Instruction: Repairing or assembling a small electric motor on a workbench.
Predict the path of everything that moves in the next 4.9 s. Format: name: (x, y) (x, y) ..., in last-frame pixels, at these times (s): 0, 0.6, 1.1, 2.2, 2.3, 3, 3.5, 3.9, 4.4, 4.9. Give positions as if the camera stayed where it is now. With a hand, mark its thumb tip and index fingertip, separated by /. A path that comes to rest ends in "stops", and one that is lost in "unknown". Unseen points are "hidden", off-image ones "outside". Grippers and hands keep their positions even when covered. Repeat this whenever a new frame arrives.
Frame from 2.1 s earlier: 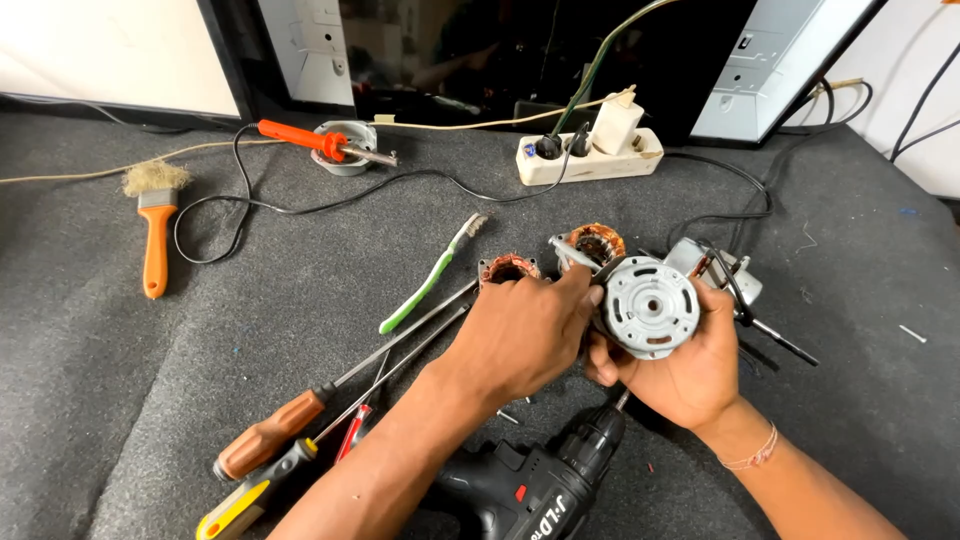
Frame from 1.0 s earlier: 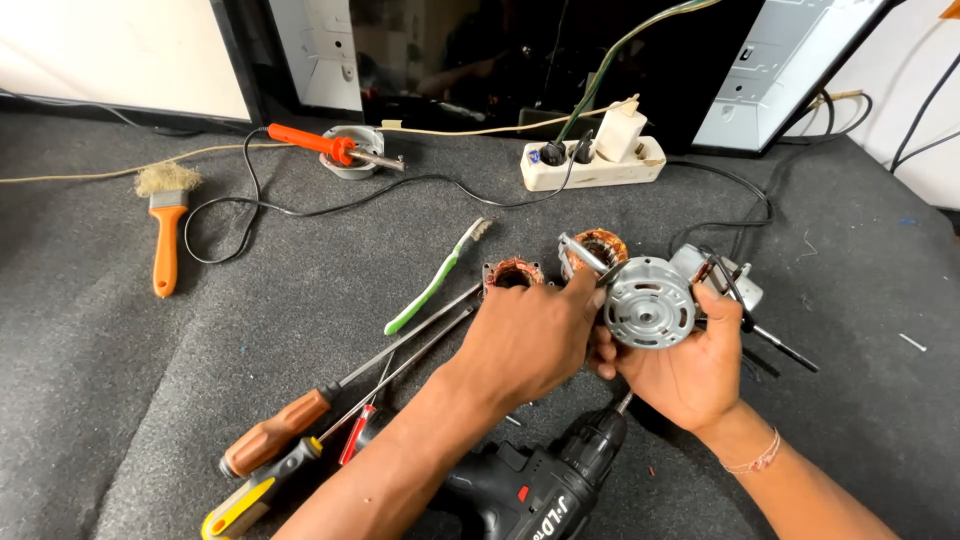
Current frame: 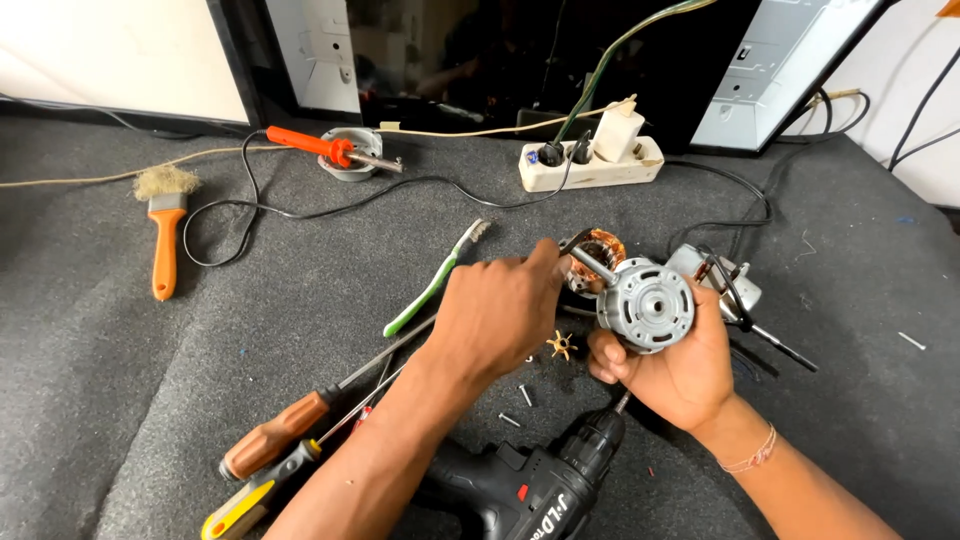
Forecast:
thin dark metal blade: (576, 241) (596, 261) (576, 245) (611, 279) (589, 257) (608, 273) (577, 246) (594, 265) (598, 270) (579, 253)
left hand: (553, 269)/(541, 277) (569, 280)/(566, 287) (562, 277)/(545, 280) (587, 300)/(583, 310) (571, 281)/(557, 283) (587, 295)/(580, 305) (557, 277)/(546, 279) (568, 294)/(563, 297) (573, 297)/(567, 300) (561, 282)/(547, 289)
right hand: (699, 269)/(611, 296) (697, 269)/(604, 295) (692, 272)/(595, 285) (702, 273)/(614, 295) (708, 268)/(617, 297) (713, 276)/(618, 295) (700, 285)/(614, 298) (695, 294)/(614, 299) (700, 297)/(614, 300) (686, 298)/(609, 302)

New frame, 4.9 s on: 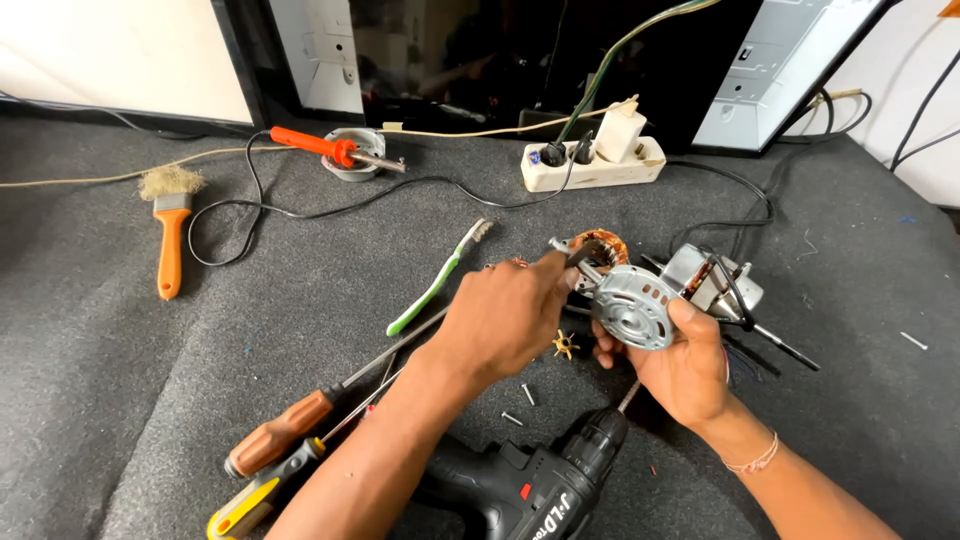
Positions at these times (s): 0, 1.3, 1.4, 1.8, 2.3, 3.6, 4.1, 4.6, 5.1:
thin dark metal blade: (581, 253) (583, 264) (594, 275) (595, 274) (578, 259) (578, 252) (593, 271) (574, 250) (574, 252)
left hand: (562, 282)/(548, 290) (562, 285)/(557, 297) (569, 299)/(568, 303) (569, 296)/(572, 309) (559, 281)/(544, 287) (558, 278)/(548, 286) (569, 288)/(569, 298) (556, 278)/(541, 285) (558, 277)/(548, 282)
right hand: (687, 298)/(610, 302) (659, 319)/(601, 270) (662, 318)/(607, 272) (657, 326)/(606, 266) (652, 330)/(601, 268) (641, 342)/(608, 263) (643, 343)/(612, 263) (641, 343)/(611, 261) (622, 349)/(607, 258)

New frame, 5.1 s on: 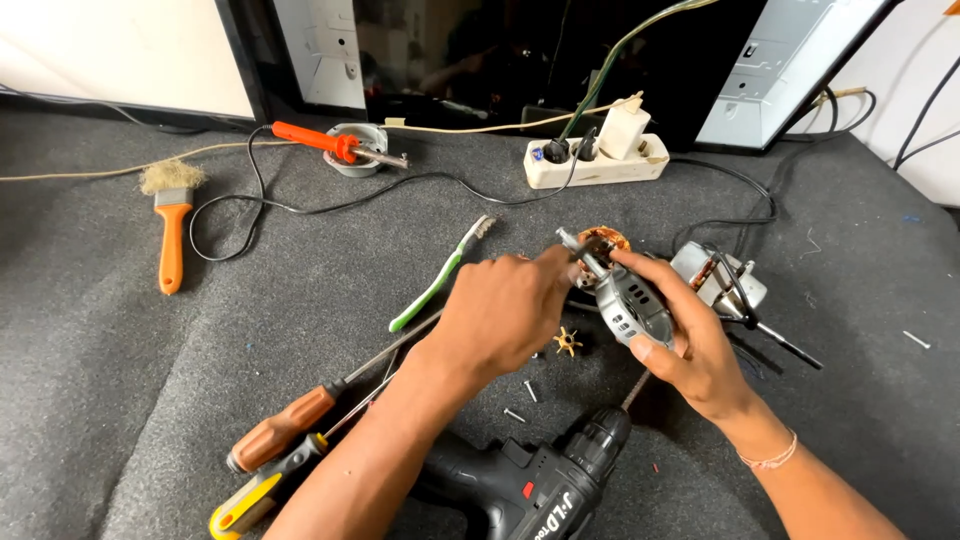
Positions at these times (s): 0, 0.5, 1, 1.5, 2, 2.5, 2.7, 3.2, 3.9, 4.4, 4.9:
thin dark metal blade: (582, 251) (605, 269) (588, 258) (604, 269) (594, 259) (581, 251) (597, 264) (580, 248) (580, 251) (600, 268) (583, 254)
left hand: (567, 276)/(556, 280) (580, 293)/(572, 303) (565, 281)/(552, 288) (579, 298)/(569, 303) (569, 278)/(559, 287) (562, 278)/(553, 290) (571, 289)/(562, 297) (556, 273)/(548, 277) (556, 276)/(543, 282) (578, 292)/(565, 305) (559, 279)/(544, 286)
right hand: (630, 349)/(615, 257) (637, 348)/(623, 252) (630, 354)/(619, 254) (628, 355)/(623, 249) (621, 354)/(621, 252) (616, 355)/(621, 251) (614, 354)/(625, 249) (608, 357)/(622, 251) (610, 351)/(648, 244) (612, 346)/(655, 242) (614, 339)/(648, 251)

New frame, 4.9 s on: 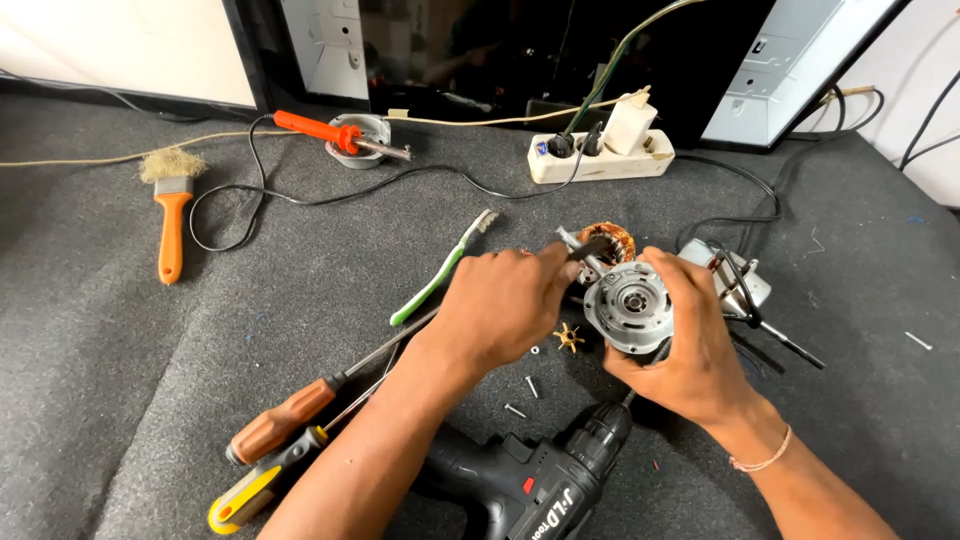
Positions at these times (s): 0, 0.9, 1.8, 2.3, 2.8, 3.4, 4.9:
silver motor end cover with pivot rod: (630, 306) (637, 302) (638, 308) (640, 309) (686, 276) (717, 261) (819, 256)
thin dark metal blade: (586, 249) (542, 212) (564, 236) (549, 223) (539, 218) (513, 231) hidden
left hand: (562, 274)/(547, 282) (533, 245)/(517, 252) (598, 268)/(591, 267) (589, 234)/(572, 259) (561, 226)/(556, 244) (516, 239)/(501, 249) (493, 238)/(489, 228)
right hand: (617, 335)/(652, 247) (617, 338)/(650, 243) (666, 349)/(615, 256) (675, 341)/(607, 263) (732, 294)/(664, 238) (750, 273)/(695, 224) (749, 311)/(879, 220)

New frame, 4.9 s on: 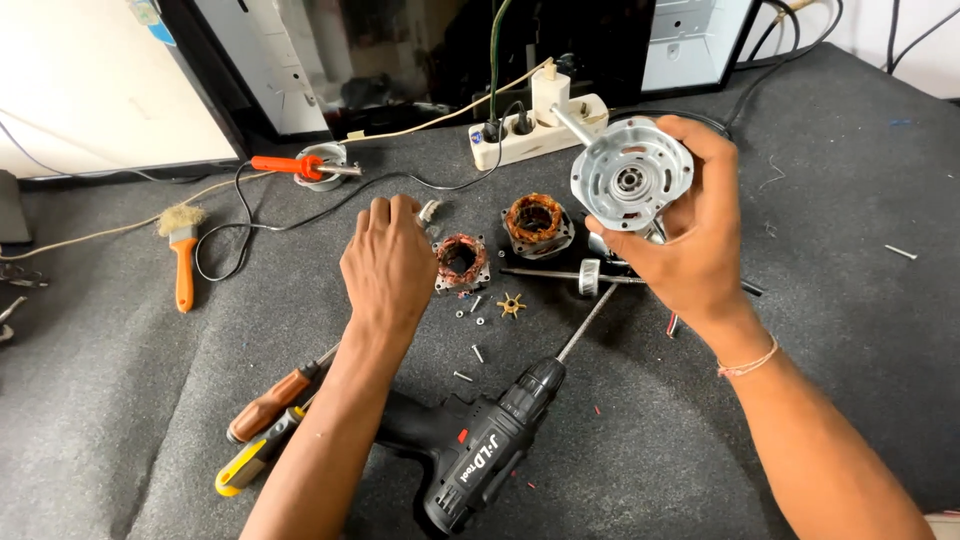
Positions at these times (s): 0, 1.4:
silver motor end cover with pivot rod: (631, 174) (467, 176)
left hand: (408, 220)/(406, 212) (448, 206)/(426, 201)
right hand: (597, 236)/(662, 130) (596, 228)/(609, 175)

